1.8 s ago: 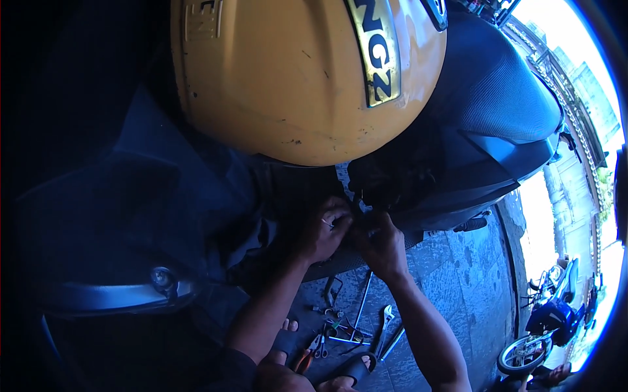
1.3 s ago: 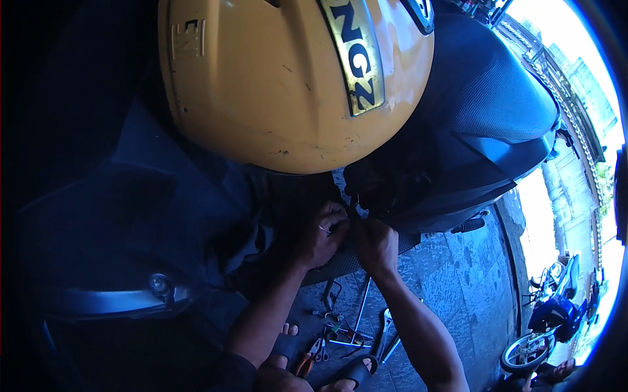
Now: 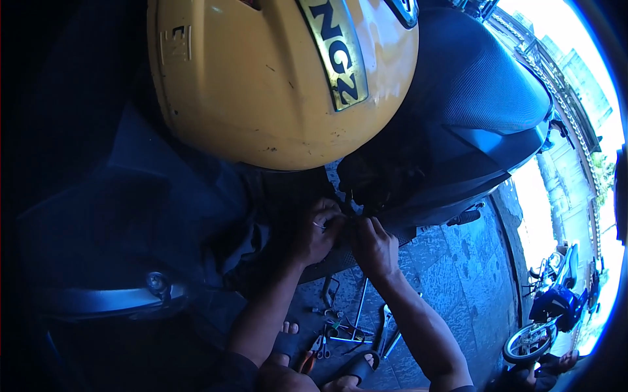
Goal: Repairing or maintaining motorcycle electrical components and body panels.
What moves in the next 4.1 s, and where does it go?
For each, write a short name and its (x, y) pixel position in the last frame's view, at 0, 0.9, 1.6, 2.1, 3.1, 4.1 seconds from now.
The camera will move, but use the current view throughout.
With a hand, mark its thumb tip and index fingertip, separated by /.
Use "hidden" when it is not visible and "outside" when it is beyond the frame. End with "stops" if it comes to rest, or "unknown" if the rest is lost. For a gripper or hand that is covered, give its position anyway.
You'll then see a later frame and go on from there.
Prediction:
thin electrical wires: (347, 217) (347, 213) (347, 213) (340, 218) (331, 215) hidden
left hand: (340, 220)/(341, 218) (340, 220)/(340, 218) (339, 219)/(338, 216) (334, 220)/(334, 219) (327, 213)/(322, 211) (306, 201)/(309, 202)
right hand: (351, 231)/(358, 226) (351, 225)/(355, 221) (352, 224)/(355, 218) (346, 227)/(346, 225) (289, 364)/(301, 359) (308, 369)/(304, 361)

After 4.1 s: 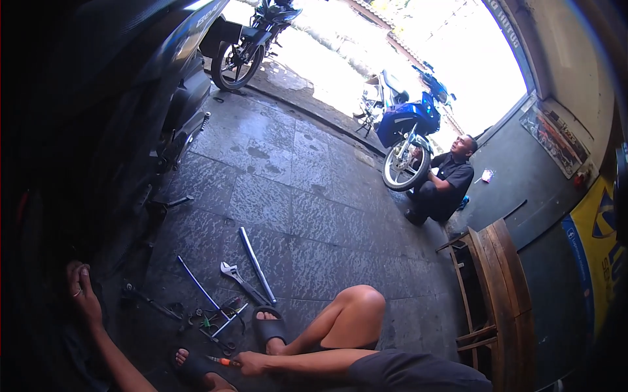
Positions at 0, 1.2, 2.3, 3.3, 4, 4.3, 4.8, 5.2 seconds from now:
orange-handled pliers: (225, 362) (94, 268) (89, 287) (93, 279) (94, 291) (137, 303) (111, 287) (106, 284)
thin electrical wires: hidden (99, 258) (101, 259) (100, 257) (99, 258) (103, 268) (87, 266) (89, 267)
left hand: (81, 270)/(84, 268) (99, 268)/(99, 261) (98, 267)/(100, 260) (99, 269)/(99, 257) (99, 268)/(99, 259) (106, 267)/(100, 267) (93, 271)/(86, 269) (92, 276)/(89, 274)
right hand: (243, 369)/(235, 365) (157, 265)/(132, 252) (157, 283)/(144, 286) (157, 285)/(137, 266) (160, 302)/(147, 301) (200, 317)/(190, 317) (178, 307)/(163, 296) (172, 301)/(158, 291)

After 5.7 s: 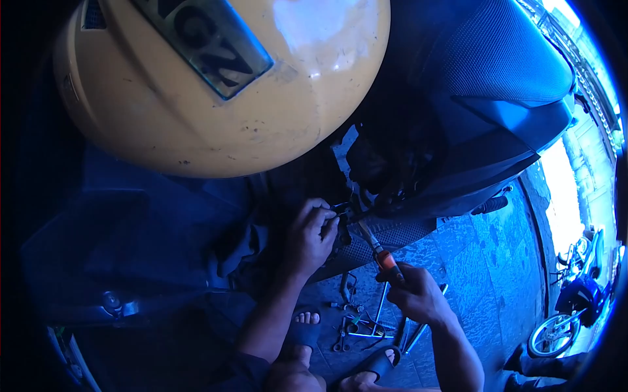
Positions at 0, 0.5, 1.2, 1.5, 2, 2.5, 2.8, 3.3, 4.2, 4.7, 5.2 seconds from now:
orange-handled pliers: (382, 254) (367, 244) (368, 245) (381, 287) (326, 360) (329, 356) stops
thin electrical wires: (339, 209) (340, 214) (343, 218) (342, 215) (323, 217) (326, 207) (317, 209) (331, 193) (339, 188) (337, 191) (337, 193)
left hand: (333, 220)/(331, 215) (335, 224)/(333, 219) (336, 227)/(336, 223) (334, 224)/(333, 217) (324, 220)/(327, 209) (323, 215)/(330, 200) (318, 208)/(326, 197) (320, 189)/(325, 176) (334, 184)/(336, 183) (332, 188)/(333, 189) (333, 190)/(336, 192)
right hand: (394, 297)/(383, 280) (388, 278)/(377, 269) (387, 277)/(379, 272) (391, 317)/(382, 307) (324, 373)/(326, 370) (350, 342)/(353, 351) (370, 271)/(373, 265) (353, 196)/(354, 191) (344, 197)/(344, 192) stops

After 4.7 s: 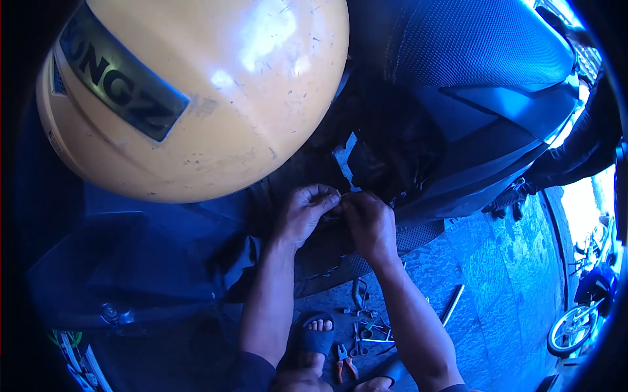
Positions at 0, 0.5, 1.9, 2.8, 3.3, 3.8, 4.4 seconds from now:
thin electrical wires: (341, 198) (342, 200) (344, 203) (351, 202) stops
left hand: (336, 196)/(338, 196) (337, 197)/(341, 199) (342, 199)/(345, 204) (346, 201)/(353, 196) (349, 201)/(354, 204) stops
right hand: (348, 204)/(347, 200) (349, 204)/(346, 199) (348, 205)/(347, 206) (355, 203)/(359, 200) (357, 206)/(359, 200) (361, 205)/(360, 200) (361, 210)/(361, 204)

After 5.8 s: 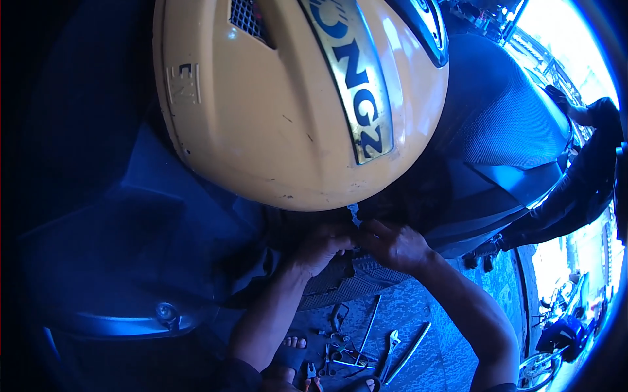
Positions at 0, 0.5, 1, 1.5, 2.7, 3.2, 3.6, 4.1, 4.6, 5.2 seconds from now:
thin electrical wires: (356, 233) (360, 235) (361, 243) (373, 246) (368, 245) (366, 244) (366, 245) hidden hidden hidden
left hand: (354, 239)/(360, 239) (354, 242)/(362, 239) (349, 249)/(351, 243) (361, 253)/(364, 247) (360, 254)/(367, 247) (359, 252)/(366, 247) (356, 255)/(363, 250) (346, 240)/(345, 229) (338, 240)/(331, 227) (344, 242)/(341, 232)
right hand: (372, 245)/(367, 238) (364, 245)/(370, 242) (365, 244)/(361, 244) (381, 250)/(380, 246) (376, 255)/(377, 249) (373, 250)/(375, 247) (373, 256)/(372, 246) (358, 249)/(363, 232) (357, 248)/(358, 240) (355, 258)/(359, 238)

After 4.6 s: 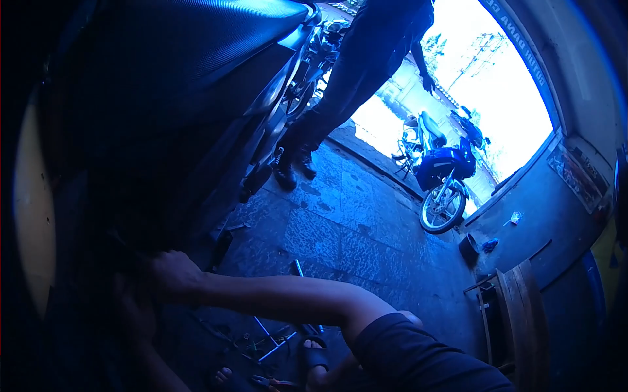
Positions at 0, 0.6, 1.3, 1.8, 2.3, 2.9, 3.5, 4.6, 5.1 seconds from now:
orange-handled pliers: (271, 383) (271, 383) (271, 383) (271, 383) (271, 383) (271, 383) (282, 381) (174, 271) (181, 275)
left hand: (139, 282)/(131, 275) (144, 281)/(138, 273) (145, 283)/(141, 277) (146, 282)/(139, 274) (152, 277)/(149, 266) (141, 265)/(143, 261) (146, 277)/(145, 270) (158, 278)/(155, 268) (159, 283)/(156, 273)
right hand: (152, 278)/(149, 269) (162, 285)/(150, 267) (164, 279)/(146, 264) (157, 279)/(153, 268) (163, 269)/(158, 255) (282, 375)/(283, 369) (292, 389)/(290, 379) (213, 265)/(188, 259) (224, 280)/(210, 279)

